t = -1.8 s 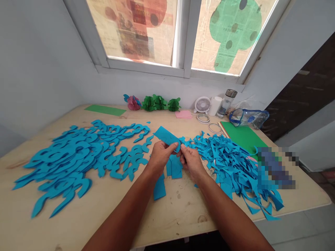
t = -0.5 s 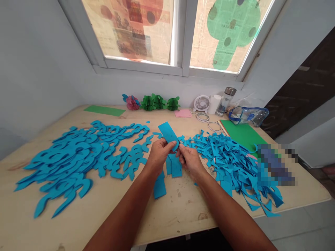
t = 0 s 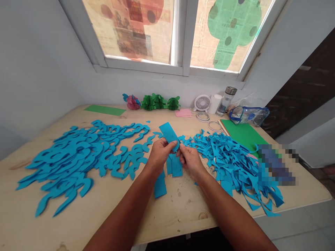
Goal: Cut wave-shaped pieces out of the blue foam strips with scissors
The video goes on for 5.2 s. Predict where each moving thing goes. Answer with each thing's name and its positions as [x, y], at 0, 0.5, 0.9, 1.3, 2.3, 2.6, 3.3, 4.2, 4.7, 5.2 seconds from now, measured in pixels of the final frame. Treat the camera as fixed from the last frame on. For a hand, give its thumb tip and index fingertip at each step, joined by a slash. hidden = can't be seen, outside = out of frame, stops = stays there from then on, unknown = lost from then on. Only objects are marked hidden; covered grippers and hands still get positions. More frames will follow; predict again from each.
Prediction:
small black scissors: [178, 149] [178, 150] [178, 150] [179, 149] [189, 141] stops
left hand: [178, 142]/[175, 148] [178, 142]/[174, 148] [178, 142]/[174, 149] [179, 142]/[176, 149] [169, 139]/[166, 148] [174, 140]/[170, 147] [179, 142]/[176, 146] [176, 139]/[170, 146] [171, 134]/[169, 143] [168, 131]/[170, 137]
right hand: [179, 142]/[178, 156] [177, 143]/[177, 157] [177, 144]/[177, 157] [178, 143]/[178, 156] [182, 142]/[182, 147] unknown

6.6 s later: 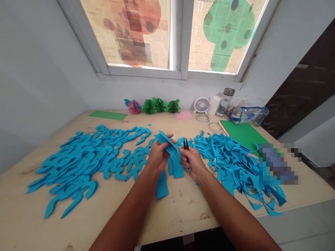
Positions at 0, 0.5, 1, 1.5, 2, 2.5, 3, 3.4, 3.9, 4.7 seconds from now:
small black scissors: [186, 145] [187, 144] [184, 145] [182, 147] [188, 144] [194, 142] [198, 139] [198, 139] [195, 139] [259, 144]
blue foam strip: [169, 143] [173, 144] [171, 145] [174, 147] [179, 149] [185, 147] [190, 144] [192, 142] [189, 141] [186, 156]
left hand: [173, 142]/[172, 135] [175, 144]/[174, 141] [177, 138]/[173, 145] unknown
right hand: [179, 149]/[179, 150] [179, 147]/[180, 148] [177, 148]/[176, 151] [174, 150]/[175, 151] [181, 145]/[183, 152] [186, 143]/[190, 146] [190, 141]/[193, 146] [190, 140]/[195, 145] [188, 140]/[191, 143] [251, 143]/[252, 143]

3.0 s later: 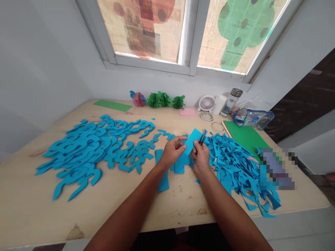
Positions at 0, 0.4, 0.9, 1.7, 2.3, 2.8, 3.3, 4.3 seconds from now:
small black scissors: [202, 139] [202, 139] [198, 139] [261, 149] [198, 151] [211, 149] [200, 154] [220, 149]
blue foam strip: [192, 142] [194, 141] [191, 139] [187, 154] stops
left hand: [188, 146]/[188, 141] [187, 146]/[190, 140] [184, 145]/[187, 137] [178, 141]/[181, 141] [182, 147]/[183, 146] [181, 155]/[182, 153] [183, 158]/[184, 155] [191, 137]/[191, 140]
right hand: [194, 140]/[196, 145] [194, 139]/[198, 145] [192, 139]/[194, 142] [253, 148]/[254, 148] [194, 154]/[191, 150] [210, 151]/[208, 151] [197, 157]/[196, 160] [216, 145]/[212, 146]

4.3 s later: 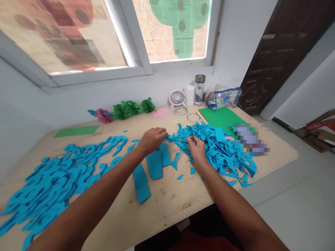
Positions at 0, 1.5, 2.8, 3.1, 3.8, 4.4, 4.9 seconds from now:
wavy blue foam piece: hidden [162, 135] [118, 143] hidden hidden hidden hidden
wavy blue foam piece: hidden hidden hidden hidden [155, 144] [152, 138] [136, 144]
left hand: [164, 137]/[166, 140] [160, 138]/[159, 138] [117, 151]/[116, 151] unknown

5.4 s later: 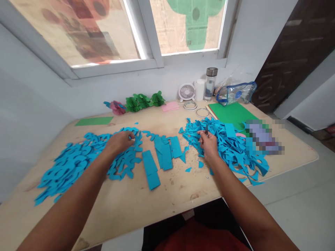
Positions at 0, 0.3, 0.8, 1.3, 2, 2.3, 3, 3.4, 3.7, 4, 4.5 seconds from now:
wavy blue foam piece: hidden hidden hidden hidden hidden hidden [163, 139] [163, 139] [163, 139] [165, 139] [153, 131]

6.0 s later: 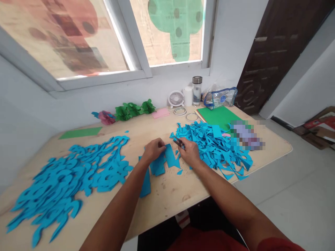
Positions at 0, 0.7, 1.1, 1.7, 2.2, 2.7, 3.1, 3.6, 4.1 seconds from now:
small black scissors: [178, 143] [178, 146] [181, 143] [179, 141] [172, 145] [173, 148] stops
blue foam strip: [170, 155] [169, 148] [172, 145] [156, 138] [152, 141] [152, 143] stops
left hand: [165, 147]/[163, 149] [163, 142]/[159, 139] [171, 149]/[170, 152] [166, 142]/[163, 145] [163, 141]/[163, 143] [165, 142]/[167, 147] stops
right hand: [177, 146]/[175, 142] [171, 148]/[172, 151] [173, 144]/[177, 148] [178, 136]/[174, 143] [169, 141]/[174, 153] [170, 142]/[173, 154] [170, 142]/[173, 154] stops

